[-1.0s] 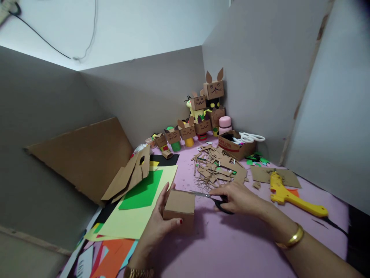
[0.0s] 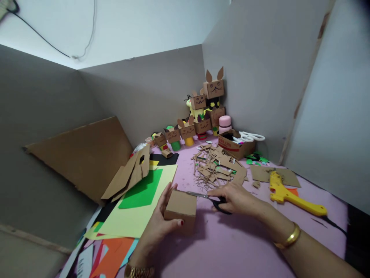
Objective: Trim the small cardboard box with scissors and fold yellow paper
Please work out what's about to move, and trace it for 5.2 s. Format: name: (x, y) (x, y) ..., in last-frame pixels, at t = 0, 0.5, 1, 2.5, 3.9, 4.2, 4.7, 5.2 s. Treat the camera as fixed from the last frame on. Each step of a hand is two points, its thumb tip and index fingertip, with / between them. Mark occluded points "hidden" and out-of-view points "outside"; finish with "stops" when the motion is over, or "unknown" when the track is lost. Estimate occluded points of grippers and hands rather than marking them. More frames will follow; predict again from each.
small cardboard box: (181, 211) (180, 210) (182, 211) (184, 212) (185, 213) (185, 213) (183, 211) (180, 200)
left hand: (183, 219)/(171, 183) (183, 219)/(170, 183) (185, 220)/(172, 183) (186, 221)/(174, 184) (187, 223)/(176, 185) (188, 222)/(175, 184) (186, 218)/(173, 184) (185, 207)/(167, 183)
right hand: (217, 205)/(208, 201) (215, 205)/(210, 205) (218, 206)/(212, 209) (217, 208)/(215, 209) (219, 207)/(216, 210) (219, 206)/(217, 210) (220, 204)/(214, 205) (211, 210)/(204, 202)

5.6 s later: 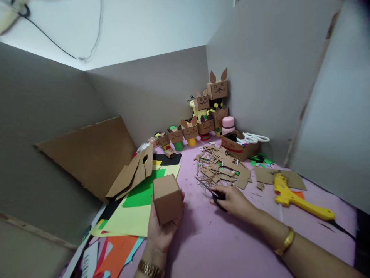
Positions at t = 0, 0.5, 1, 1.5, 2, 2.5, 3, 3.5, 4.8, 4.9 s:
small cardboard box: (168, 198) (164, 196) (174, 202) (181, 205) (189, 212) (193, 209) (190, 207) (196, 212) (173, 196) (173, 196)
black-handled scissors: (213, 192) (212, 194) (220, 240) (223, 241) (214, 241) stops
left hand: (155, 195)/(171, 187) (152, 195)/(158, 186) (160, 198)/(162, 189) (165, 200)/(166, 188) (178, 207)/(179, 190) (188, 207)/(182, 190) (184, 204)/(179, 188) (192, 211)/(185, 191) (160, 195)/(170, 187) (161, 195)/(172, 187)
right hand: (212, 201)/(209, 194) (219, 205)/(208, 195) (235, 244)/(213, 240) (218, 228)/(209, 227) (207, 208)/(206, 191) (205, 209)/(206, 209) (213, 189)/(216, 194) (227, 175)/(227, 177) (221, 180)/(219, 185) (220, 181)/(220, 189)

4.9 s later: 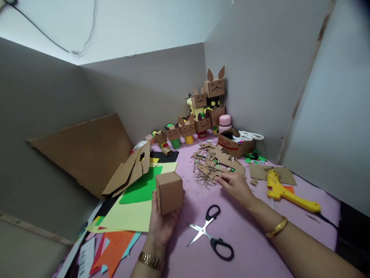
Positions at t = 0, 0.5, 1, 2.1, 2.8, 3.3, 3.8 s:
small cardboard box: (170, 192) (190, 200) (194, 191) (200, 196) (186, 188) stops
left hand: (158, 192)/(169, 183) (184, 201)/(177, 185) (194, 206)/(179, 182) (186, 203)/(183, 183) (184, 207)/(172, 186) (182, 207)/(175, 184) (178, 202)/(172, 184)
right hand: (216, 177)/(216, 185) (204, 203)/(199, 176) (207, 193)/(202, 177) (210, 201)/(201, 181) (203, 192)/(197, 165) (201, 198)/(193, 171) unknown

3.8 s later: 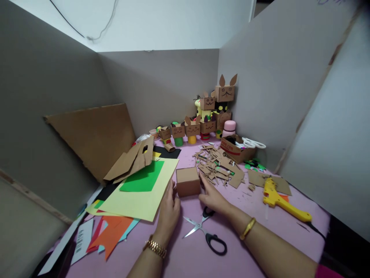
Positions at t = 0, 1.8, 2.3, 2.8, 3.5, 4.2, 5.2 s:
small cardboard box: (188, 181) (185, 183) (187, 180) (186, 181) (185, 180) (185, 181) (161, 177)
left hand: (178, 195)/(173, 178) (180, 198)/(174, 178) (181, 194)/(173, 176) (179, 195)/(170, 178) (179, 190)/(173, 177) (178, 196)/(175, 179) (163, 182)/(147, 176)

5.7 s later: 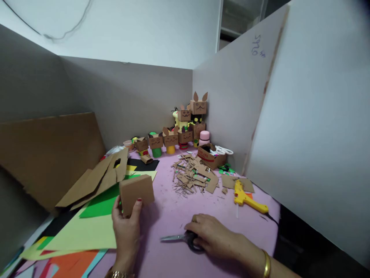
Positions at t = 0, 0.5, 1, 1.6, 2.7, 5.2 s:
small cardboard box: (136, 194) (139, 195) (132, 195) (160, 197) (161, 189) (161, 189)
black-handled scissors: (185, 239) (214, 233) (211, 235) stops
left hand: (141, 198)/(121, 193) (143, 198)/(122, 194) (138, 198)/(118, 195) (158, 209)/(145, 196) (154, 206)/(147, 192) unknown
right hand: (196, 243)/(186, 236) (220, 233)/(210, 225) (167, 221)/(163, 214) (184, 201)/(180, 195) (189, 215)/(179, 207) (188, 215)/(178, 207)

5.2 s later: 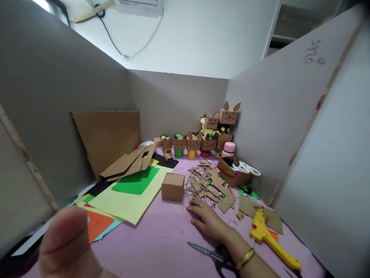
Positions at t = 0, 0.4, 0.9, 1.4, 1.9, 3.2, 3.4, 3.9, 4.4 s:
right hand: (193, 222)/(185, 210) (196, 213)/(191, 199) (190, 212)/(188, 198) (197, 204)/(194, 207) (195, 209)/(191, 211) (192, 213)/(187, 208) (200, 201)/(195, 197) (194, 210)/(191, 213) (189, 217)/(186, 218)

